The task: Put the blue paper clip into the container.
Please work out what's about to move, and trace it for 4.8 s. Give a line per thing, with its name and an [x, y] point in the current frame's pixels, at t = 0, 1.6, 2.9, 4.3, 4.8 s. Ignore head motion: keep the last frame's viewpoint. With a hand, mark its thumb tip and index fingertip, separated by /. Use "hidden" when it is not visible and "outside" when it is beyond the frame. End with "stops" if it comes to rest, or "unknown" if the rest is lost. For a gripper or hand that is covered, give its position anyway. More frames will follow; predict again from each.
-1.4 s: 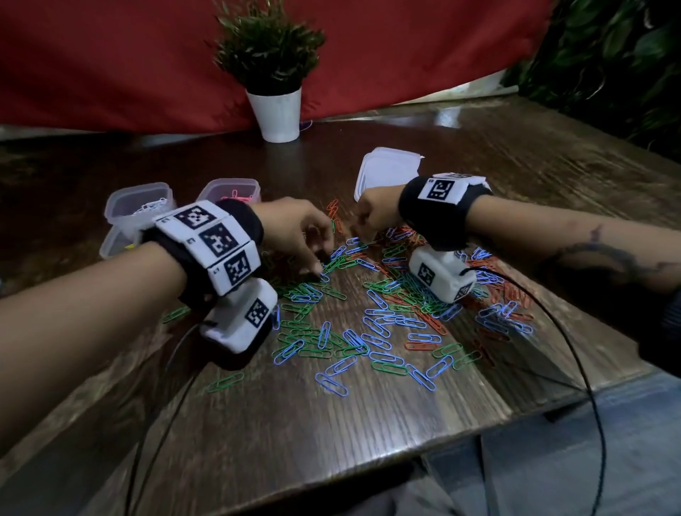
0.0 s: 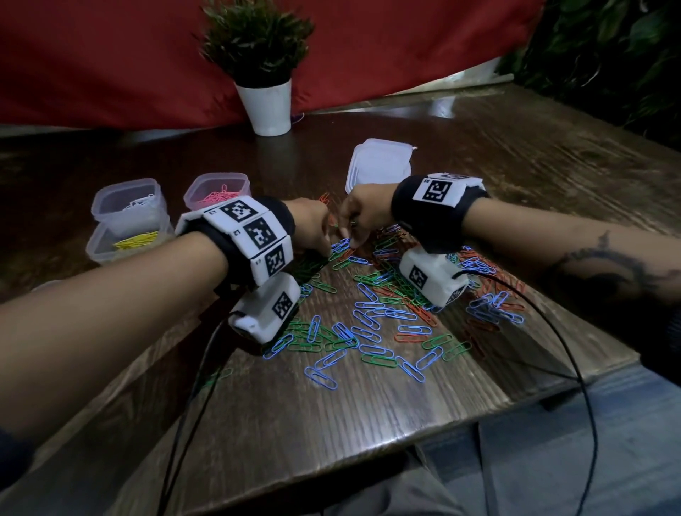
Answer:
left hand: [331, 250]/[322, 246] [261, 200]/[280, 193] [265, 219]/[252, 240] [258, 306]/[254, 302] [270, 316]/[261, 309]
right hand: [352, 247]/[342, 237] [271, 194]/[259, 199] [312, 287]/[305, 286] [289, 273]/[297, 274] [290, 270]/[294, 275]

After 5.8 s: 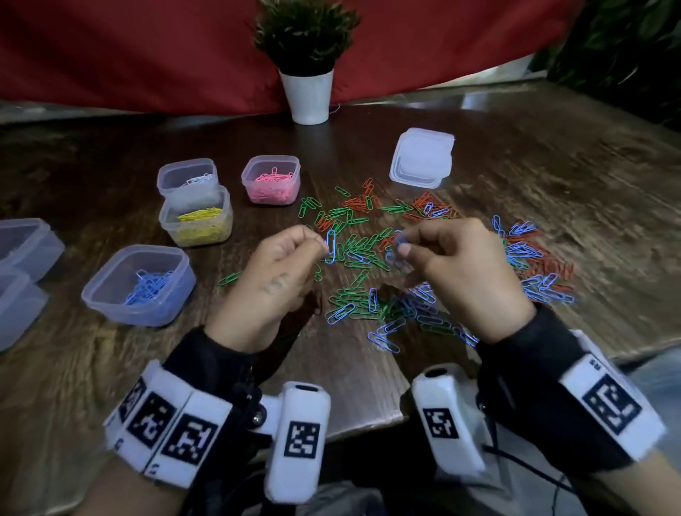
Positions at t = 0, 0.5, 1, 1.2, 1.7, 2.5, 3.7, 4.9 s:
bunch of blue paper clips: [331, 246] [331, 259] [352, 273] hidden hidden hidden [345, 233] hidden
left hand: [321, 247]/[323, 255] [369, 246]/[374, 261] [342, 228]/[357, 238] [388, 229]/[387, 247] [423, 304]/[419, 282] [441, 293]/[450, 283] [349, 196]/[371, 201] [321, 204]/[347, 201]
right hand: [395, 244]/[388, 254] [366, 265]/[378, 264] [382, 248]/[386, 242] [477, 254]/[490, 267] [467, 288]/[477, 296] [438, 302]/[439, 283] [389, 224]/[403, 229] [329, 228]/[327, 225]

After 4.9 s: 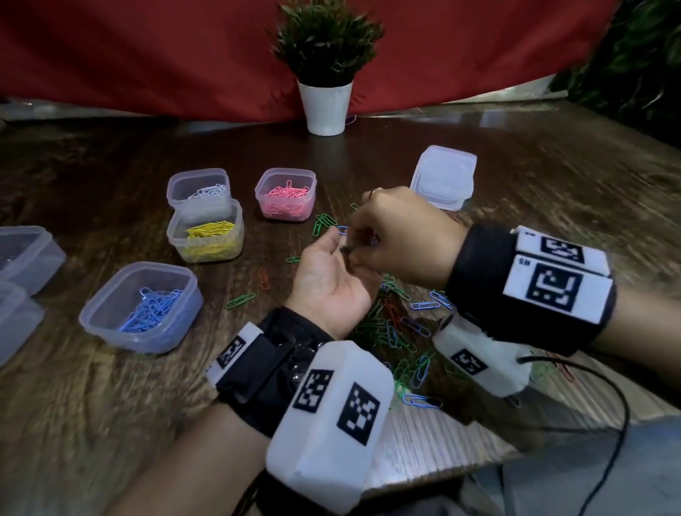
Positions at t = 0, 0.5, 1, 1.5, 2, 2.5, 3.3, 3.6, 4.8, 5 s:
bunch of blue paper clips: hidden [348, 264] [351, 271] [345, 270] [363, 270] [337, 267] [341, 270] [374, 281] [380, 279] [381, 282]
left hand: [340, 226]/[369, 226] [348, 233]/[345, 239] [370, 247]/[362, 247] [357, 243]/[352, 244] [365, 240]/[389, 232] [346, 238]/[341, 244] [337, 238]/[360, 228] [382, 239]/[419, 243] [385, 242]/[413, 236] [389, 242]/[426, 243]
right hand: [348, 254]/[346, 250] [470, 262]/[464, 256] [445, 330]/[407, 314] [453, 275]/[451, 268] [392, 217]/[396, 208] [426, 305]/[430, 294] [411, 274]/[410, 277] [370, 254]/[371, 249] [378, 257]/[387, 254] [387, 250]/[386, 251]

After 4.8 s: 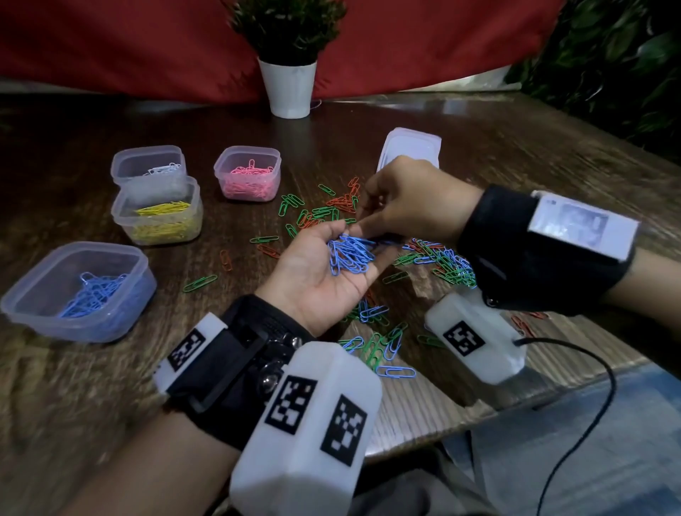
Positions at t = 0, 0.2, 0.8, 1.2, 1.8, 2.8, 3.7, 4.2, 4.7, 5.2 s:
bunch of blue paper clips: [350, 253] [350, 254] [281, 235] [282, 235] [284, 234] [306, 247] [335, 256] [340, 258] [338, 252] [329, 252]
left hand: [354, 214]/[382, 207] [358, 214]/[395, 211] [302, 205]/[282, 211] [302, 205]/[282, 214] [303, 204]/[288, 213] [325, 215]/[310, 225] [338, 222]/[353, 224] [342, 218]/[358, 216] [339, 218]/[359, 217] [341, 210]/[344, 223]
right hand: [346, 230]/[356, 226] [356, 222]/[354, 222] [387, 287]/[380, 279] [365, 308]/[353, 295] [396, 269]/[394, 249] [447, 326]/[440, 312] [376, 183]/[405, 182] [309, 219]/[325, 212] [333, 212]/[341, 204] [406, 186]/[420, 185]

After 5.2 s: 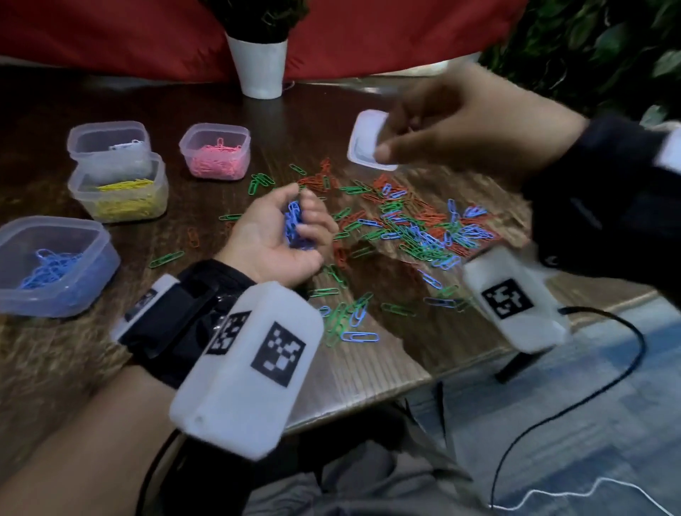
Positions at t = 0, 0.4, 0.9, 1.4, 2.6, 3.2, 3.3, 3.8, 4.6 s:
bunch of blue paper clips: [295, 225] [151, 192] hidden hidden hidden hidden hidden hidden hidden
bunch of blue paper clips: hidden hidden hidden hidden [439, 274] [465, 268] [467, 281] [496, 290] [481, 295]
left hand: [307, 184]/[308, 194] [181, 130]/[175, 170] [99, 236]/[80, 247] [345, 328]/[336, 302] [309, 306]/[296, 302] [456, 270]/[449, 264] [442, 266]/[435, 255] [357, 321]/[349, 325] [350, 322]/[341, 324]
right hand: [365, 157]/[378, 156] [241, 221]/[252, 226] [264, 205]/[288, 212] [475, 291]/[462, 277] [430, 273]/[426, 261] [477, 230]/[444, 227] [488, 237]/[450, 232] [531, 255]/[483, 240] [510, 260]/[470, 250]

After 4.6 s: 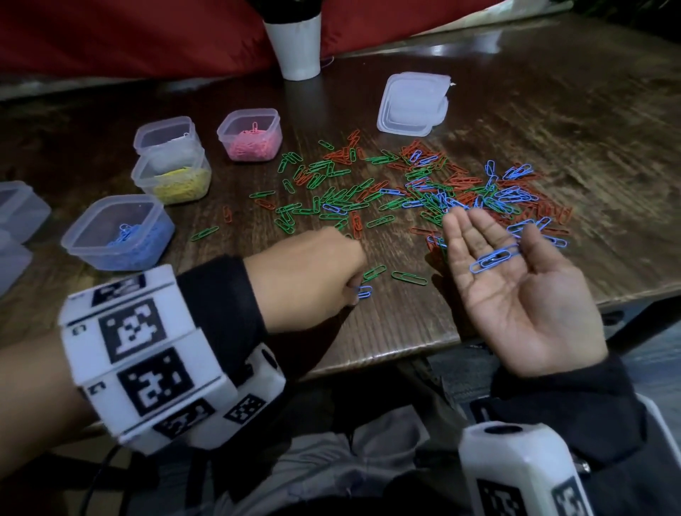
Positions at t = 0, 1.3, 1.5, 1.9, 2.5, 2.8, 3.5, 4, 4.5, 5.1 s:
bunch of blue paper clips: [493, 260] [616, 195] [621, 192] [540, 193] [522, 197] [557, 179] [534, 199] [538, 193] [523, 214] [586, 233]
left hand: [359, 289]/[351, 290] [522, 196]/[510, 186] [520, 185]/[499, 189] [538, 179]/[534, 179] [521, 174]/[534, 178] [566, 201]/[554, 195] [529, 148]/[514, 152] [550, 210]/[550, 191] [564, 125]/[553, 122] [517, 190]/[512, 181]
right hand: [532, 220]/[477, 209] [676, 171]/[609, 152] outside/[608, 148] [580, 153]/[523, 138] [561, 172]/[511, 150] [571, 156]/[543, 130] [597, 166]/[520, 153] [599, 149]/[510, 145] [589, 155]/[511, 144] [613, 193]/[611, 191]

